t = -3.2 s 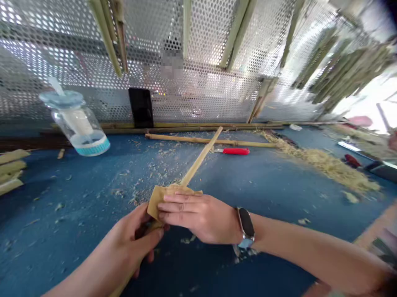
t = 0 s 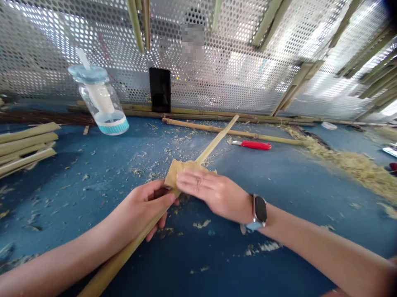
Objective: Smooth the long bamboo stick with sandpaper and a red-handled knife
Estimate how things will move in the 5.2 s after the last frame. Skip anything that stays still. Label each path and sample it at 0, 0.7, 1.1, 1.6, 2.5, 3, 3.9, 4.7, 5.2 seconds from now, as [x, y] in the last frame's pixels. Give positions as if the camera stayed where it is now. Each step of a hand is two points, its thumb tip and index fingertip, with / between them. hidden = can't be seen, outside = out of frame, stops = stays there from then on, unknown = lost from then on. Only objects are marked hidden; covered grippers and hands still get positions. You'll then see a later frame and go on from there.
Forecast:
long tapered bamboo stick with holes: hidden [207, 159] [200, 168] [203, 165] [206, 168] [212, 155] [201, 164] [210, 155] [194, 173]
tan sandpaper piece: [182, 173] [194, 167] [217, 142] [226, 136] [249, 130] [193, 165] [218, 141] [196, 162] [205, 156]
right hand: [204, 183]/[178, 180] [208, 179]/[186, 175] [224, 155]/[205, 148] [231, 145]/[216, 139] [253, 135]/[241, 130] [203, 177]/[184, 178] [225, 150]/[212, 146] [206, 178]/[186, 175] [213, 170]/[195, 163]

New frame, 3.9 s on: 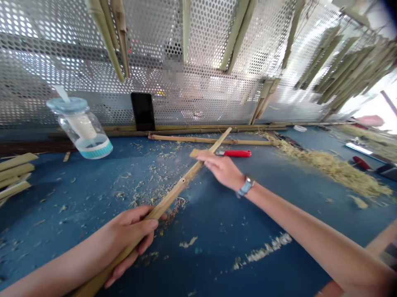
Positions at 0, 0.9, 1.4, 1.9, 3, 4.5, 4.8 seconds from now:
long tapered bamboo stick with holes: [184, 180] [192, 171] [179, 190] [188, 170] hidden [173, 190] [181, 178]
tan sandpaper piece: [200, 155] [179, 179] [187, 172] [178, 180] [172, 185] [181, 171] [167, 194]
right hand: [207, 163]/[194, 161] [189, 194]/[169, 194] [195, 185]/[178, 180] [189, 196]/[168, 193] [188, 197]/[163, 198] [195, 185]/[172, 186] [183, 212]/[160, 215]

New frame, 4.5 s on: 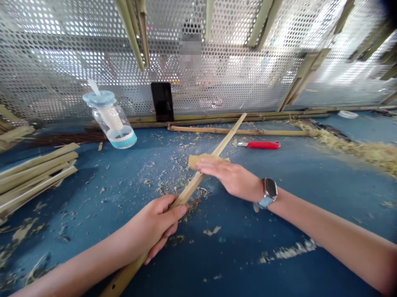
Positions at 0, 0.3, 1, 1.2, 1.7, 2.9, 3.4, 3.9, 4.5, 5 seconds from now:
long tapered bamboo stick with holes: [195, 180] [204, 169] [192, 193] [199, 194] [197, 185] [214, 171] [214, 170] [214, 171] [210, 172] [209, 168]
tan sandpaper piece: [203, 162] [190, 184] [197, 179] [211, 192] hidden hidden hidden hidden [222, 156] [222, 153]
left hand: [191, 206]/[181, 218] [191, 205]/[179, 215] [189, 211]/[178, 221] [189, 221]/[178, 230] [158, 207]/[162, 203] [164, 191]/[151, 196] [179, 201]/[159, 211] [181, 198]/[161, 212] [183, 200]/[162, 224] [181, 195]/[166, 222]
right hand: [218, 176]/[195, 176] [207, 201]/[185, 203] [211, 186]/[192, 181] [207, 191]/[198, 184] [205, 189]/[217, 180] [215, 177]/[228, 175] [216, 168]/[223, 164] [216, 170]/[223, 165] [228, 160]/[215, 156] [229, 158]/[214, 151]

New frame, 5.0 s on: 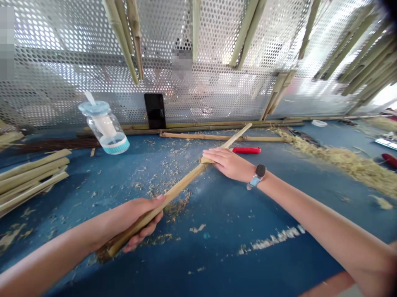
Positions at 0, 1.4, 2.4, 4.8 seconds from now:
long tapered bamboo stick with holes: [195, 172] [208, 167] [199, 174] [209, 166]
tan sandpaper piece: [208, 159] [191, 184] [216, 151] [192, 177]
left hand: [169, 197]/[155, 223] [175, 214]/[165, 217] [171, 212]/[166, 207] [176, 213]/[165, 225]
right hand: [215, 163]/[201, 157] [203, 185]/[183, 184] [217, 155]/[208, 153] [203, 178]/[190, 179]

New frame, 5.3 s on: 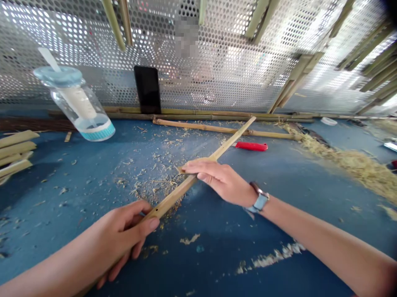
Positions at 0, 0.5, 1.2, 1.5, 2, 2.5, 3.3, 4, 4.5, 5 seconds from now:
long tapered bamboo stick with holes: [189, 181] [194, 173] [195, 175] [193, 178] [186, 185] [187, 185] [202, 169] [201, 167] [200, 170] [186, 183]
tan sandpaper piece: [191, 167] [202, 154] [212, 147] [190, 168] [189, 170] [193, 174] [175, 193] [172, 184] [170, 191] [190, 168]
left hand: [163, 220]/[149, 234] [161, 215]/[153, 228] [161, 217]/[154, 225] [161, 217]/[155, 226] [163, 215]/[152, 229] [160, 225]/[156, 228] [164, 212]/[143, 237] [162, 216]/[148, 229] [164, 219]/[152, 228] [163, 215]/[146, 235]
right hand: [201, 171]/[184, 169] [205, 159]/[193, 156] [213, 150]/[205, 148] [199, 171]/[183, 170] [195, 183]/[180, 180] [197, 181]/[186, 179] [186, 204]/[167, 204] [185, 193]/[165, 193] [182, 202]/[160, 200] [202, 177]/[184, 172]

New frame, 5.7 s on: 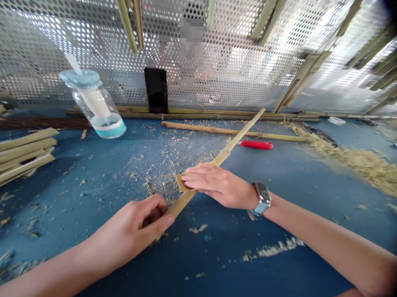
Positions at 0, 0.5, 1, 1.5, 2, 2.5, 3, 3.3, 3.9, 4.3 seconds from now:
long tapered bamboo stick with holes: [213, 164] [204, 167] [205, 163] [206, 162] [193, 173] [210, 157] [205, 163] [203, 162] [206, 160] [203, 164]
tan sandpaper piece: [188, 181] [181, 190] [182, 186] [184, 179] [198, 160] [190, 170] [178, 188] [214, 146] [224, 141] [207, 150]
left hand: [177, 215]/[163, 226] [171, 201]/[161, 219] [173, 203]/[160, 216] [175, 200]/[157, 217] [172, 199]/[157, 216] [175, 202]/[159, 214] [173, 209]/[160, 215] [168, 192]/[161, 201] [169, 198]/[162, 202] [172, 200]/[162, 201]
right hand: [201, 187]/[182, 185] [197, 194]/[175, 195] [200, 188]/[178, 192] [202, 181]/[180, 184] [210, 169]/[190, 167] [206, 176]/[184, 176] [188, 199]/[165, 198] [219, 153]/[204, 146] [225, 148]/[211, 143] [218, 157]/[199, 157]

